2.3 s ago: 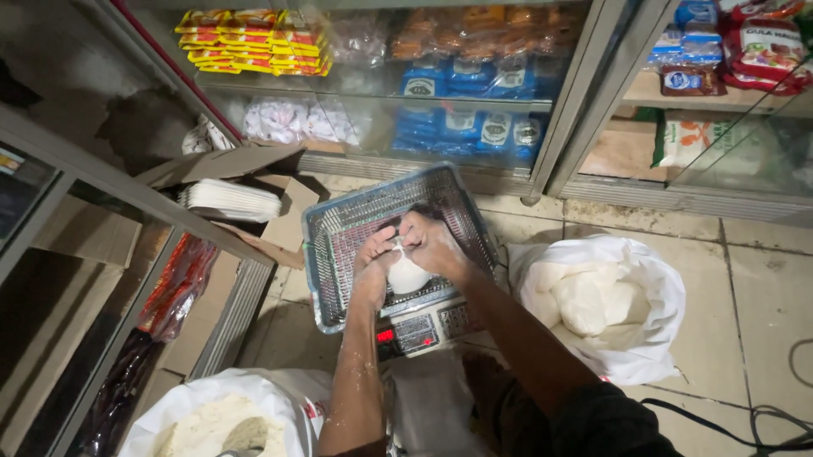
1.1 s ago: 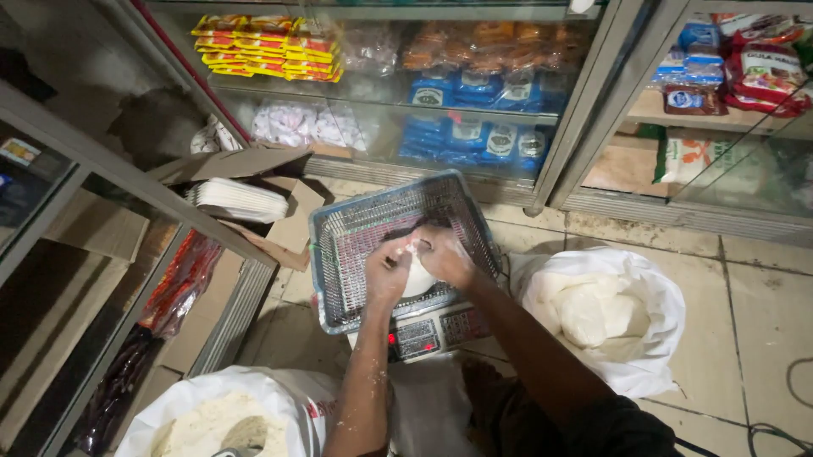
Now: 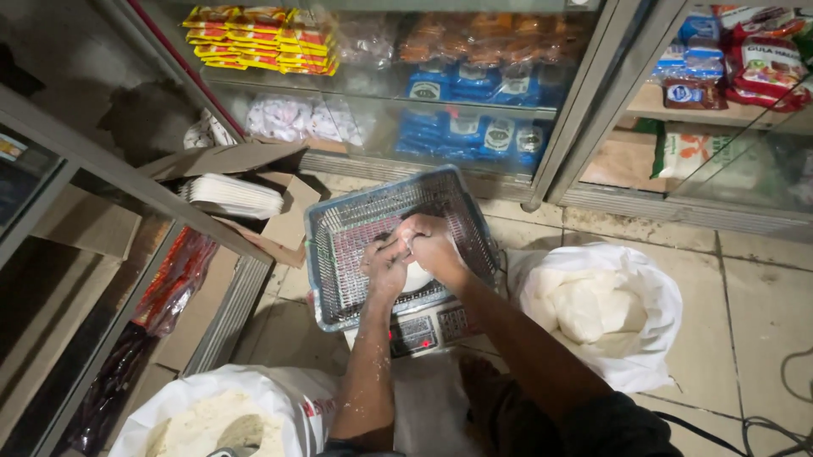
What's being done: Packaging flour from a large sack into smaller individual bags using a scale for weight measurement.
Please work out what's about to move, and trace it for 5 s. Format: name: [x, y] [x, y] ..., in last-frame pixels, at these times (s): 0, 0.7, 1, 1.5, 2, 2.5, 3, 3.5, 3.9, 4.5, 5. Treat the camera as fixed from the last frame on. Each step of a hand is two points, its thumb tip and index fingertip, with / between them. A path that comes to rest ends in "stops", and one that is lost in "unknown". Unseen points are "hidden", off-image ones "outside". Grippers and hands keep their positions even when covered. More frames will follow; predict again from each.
small filled bag of flour: [414, 273] [416, 268] [417, 266] [420, 260] [515, 318] [600, 294] [589, 289] [617, 315] stops
large open white flour sack: [222, 423] [222, 423] [222, 423] [222, 423] [222, 423] [222, 423] [222, 423] [222, 423] [222, 423] [222, 423] outside
left hand: [405, 249]/[402, 243] [406, 227]/[409, 246] [423, 241]/[413, 251] [392, 242]/[342, 224] [466, 285]/[441, 277] [573, 322]/[561, 297] [570, 345]/[578, 333] [506, 358]/[505, 350] [432, 447]/[438, 430] outside outside
right hand: [399, 232]/[396, 232] [393, 266]/[395, 244] [398, 253]/[399, 243] [449, 210]/[424, 217] [484, 323]/[480, 267] [587, 302]/[605, 292] [599, 299]/[620, 274] [576, 354]/[579, 352] [508, 309]/[506, 297] [311, 398]/[315, 391] [228, 390]/[232, 369]

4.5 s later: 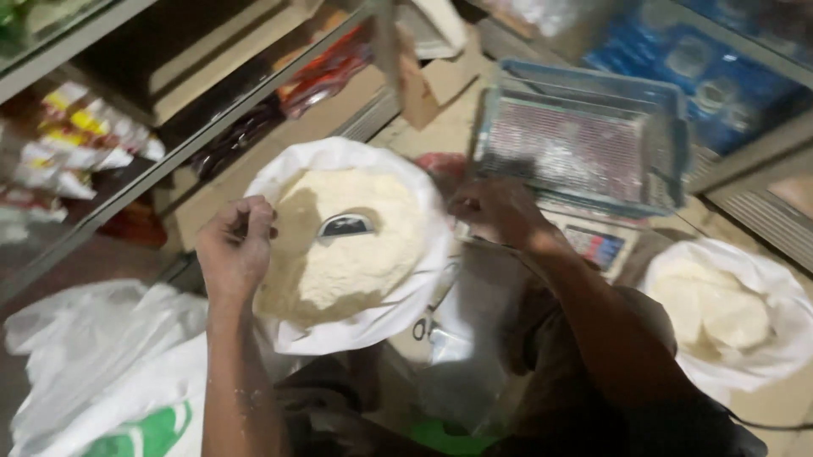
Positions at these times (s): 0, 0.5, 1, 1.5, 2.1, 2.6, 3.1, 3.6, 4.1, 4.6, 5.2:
large open white flour sack: [346, 244] [335, 242] [346, 252] [340, 244] [356, 255] [349, 259] [354, 266] [356, 265] [353, 250] [370, 255] [360, 262]
left hand: [265, 208]/[268, 205] [260, 224]/[250, 243] [241, 200]/[245, 215] [285, 278]/[265, 302] [296, 323]/[298, 311] [326, 333]/[304, 360] [323, 344]/[325, 327] [283, 325]/[277, 330] [253, 279]/[274, 273] [288, 223]/[286, 218] [279, 189]/[285, 201]
right hand: [458, 208]/[458, 207] [389, 163]/[390, 151] [366, 144]/[354, 140] [401, 204]/[414, 182] [441, 222]/[440, 220] [421, 273]/[446, 279] [437, 306]/[444, 289] [455, 222]/[451, 220] [415, 181]/[407, 163] [357, 162]/[365, 155] [347, 154]/[356, 157]

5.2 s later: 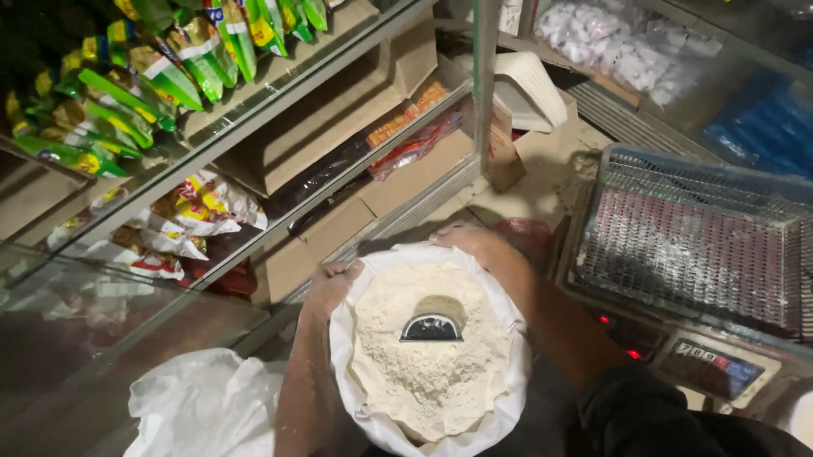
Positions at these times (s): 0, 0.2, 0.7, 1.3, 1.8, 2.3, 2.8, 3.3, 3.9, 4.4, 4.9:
large open white flour sack: [429, 349] [436, 356] [432, 342] [428, 329] [427, 342] [418, 341] stops
clear plastic bag: hidden hidden hidden hidden hidden hidden hidden [541, 442] [540, 342] [532, 347] [524, 349]
left hand: [358, 269]/[361, 280] [370, 265]/[380, 276] [342, 353]/[332, 357] [318, 375]/[328, 381] [412, 449]/outside outside [541, 419]/[540, 383] outside/[566, 379] [515, 412]/[507, 384] [483, 405]/[489, 408] [431, 366]/[447, 406]
right hand: [426, 238]/[433, 236] [427, 239]/[429, 237] [474, 269]/[479, 269] [523, 288]/[513, 282] [535, 350]/[531, 320] [551, 395]/[547, 385] [530, 421]/[526, 406] [561, 423]/[537, 387] [601, 287]/[592, 298] [597, 297]/[591, 310] [596, 297]/[591, 311]

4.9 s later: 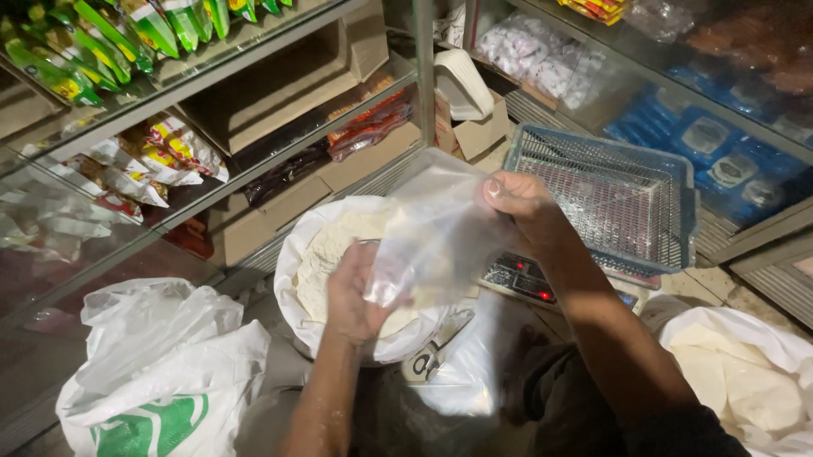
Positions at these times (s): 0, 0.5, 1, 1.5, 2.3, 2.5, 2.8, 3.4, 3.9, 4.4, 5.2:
clear plastic bag: [432, 228] [421, 226] [456, 188] [474, 193] [438, 145] [422, 161] [405, 156] [406, 200] [356, 196] [348, 188] [352, 207]
left hand: [360, 241]/[372, 273] [415, 219]/[411, 224] [463, 165]/[452, 185] [468, 183]/[458, 204] [408, 156]/[397, 164] [398, 172]/[382, 166] [365, 175]/[365, 180] [378, 182]/[387, 183] [341, 167]/[352, 212] [344, 182]/[304, 183] [341, 228]/[298, 193]
right hand: [483, 187]/[482, 205] [472, 200]/[472, 204] [455, 203]/[460, 179] [487, 187]/[483, 166] [481, 156]/[487, 146] [448, 163]/[443, 162] [460, 164]/[456, 159] [399, 165]/[391, 192] [389, 244]/[392, 211] [396, 210]/[406, 221] [387, 208]/[397, 222]

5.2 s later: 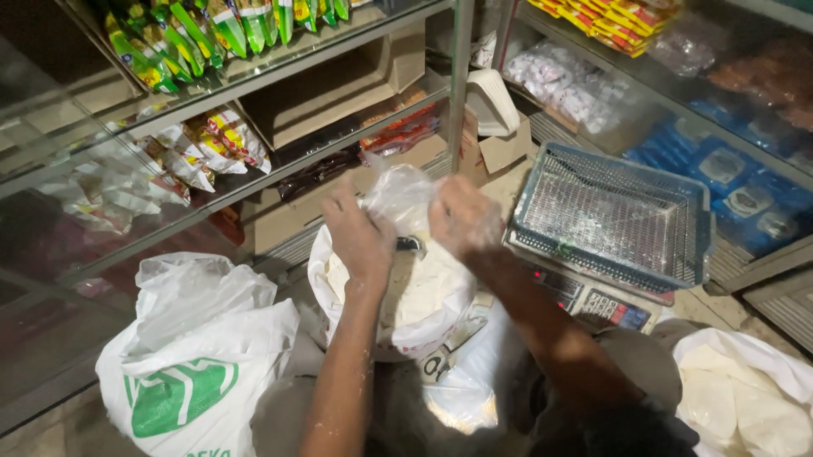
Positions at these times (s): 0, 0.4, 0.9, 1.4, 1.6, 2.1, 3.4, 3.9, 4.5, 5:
metal flour scoop: [408, 245] [408, 245] [408, 245] [408, 245] [391, 246] [343, 254] [409, 312] [399, 272] [409, 276] [365, 296]
clear plastic bag: [399, 198] [381, 170] [376, 193] [294, 210] [270, 215] [268, 219] [303, 228] stops
left hand: [384, 217]/[350, 181] [342, 198]/[329, 170] [362, 203]/[359, 192] [261, 204]/[269, 179] [225, 212]/[231, 196] [229, 213]/[224, 206] [272, 202]/[282, 200] [273, 209]/[282, 202] [278, 202]/[286, 197] [276, 203]/[286, 197]
right hand: [432, 200]/[440, 214] [419, 205]/[384, 209] [419, 205]/[417, 209] [370, 218]/[372, 193] [398, 252]/[389, 236] [348, 255]/[331, 254] [411, 313]/[406, 309] [419, 265]/[399, 263] [424, 275]/[402, 274] [384, 294]/[369, 281]

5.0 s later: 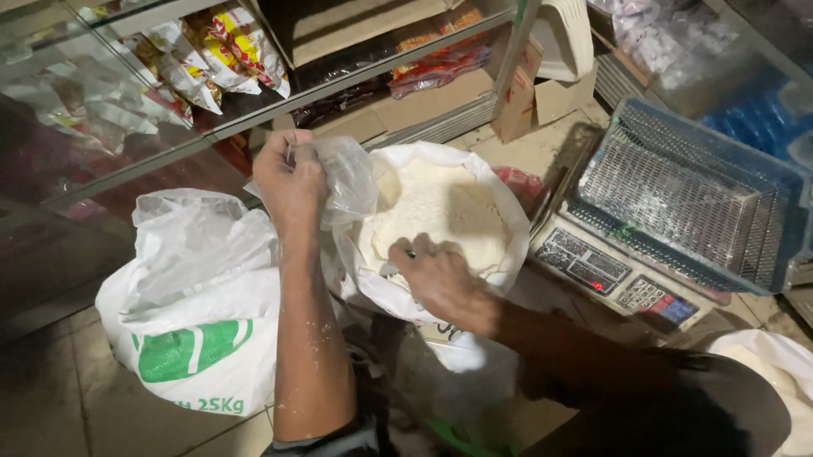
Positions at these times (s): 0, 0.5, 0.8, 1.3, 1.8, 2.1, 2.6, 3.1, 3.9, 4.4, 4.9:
metal flour scoop: [395, 264] [438, 206] [432, 207] [460, 183] [466, 183] [466, 187] [464, 155] [432, 128] [498, 197] [458, 213] [485, 206]
clear plastic bag: [339, 182] [334, 181] [359, 184] [371, 207] [379, 209] [387, 206] [430, 197] [427, 187] [410, 171] [411, 173] [421, 174]
left hand: [302, 147]/[315, 141] [293, 147]/[308, 140] [324, 147]/[339, 143] [368, 167]/[364, 175] [377, 175]/[378, 181] [384, 161]/[382, 174] [415, 143]/[421, 157] [413, 152]/[413, 146] [379, 143]/[385, 137] [378, 144]/[388, 133] [392, 137]/[399, 130]
right hand: [417, 263]/[401, 247] [457, 201]/[446, 182] [454, 217]/[439, 199] [473, 187]/[476, 170] [466, 203]/[466, 181] [494, 181]/[497, 170] [485, 163]/[477, 139] [454, 129]/[440, 115] [521, 182]/[516, 166] [462, 234]/[458, 211] [516, 178]/[507, 179]

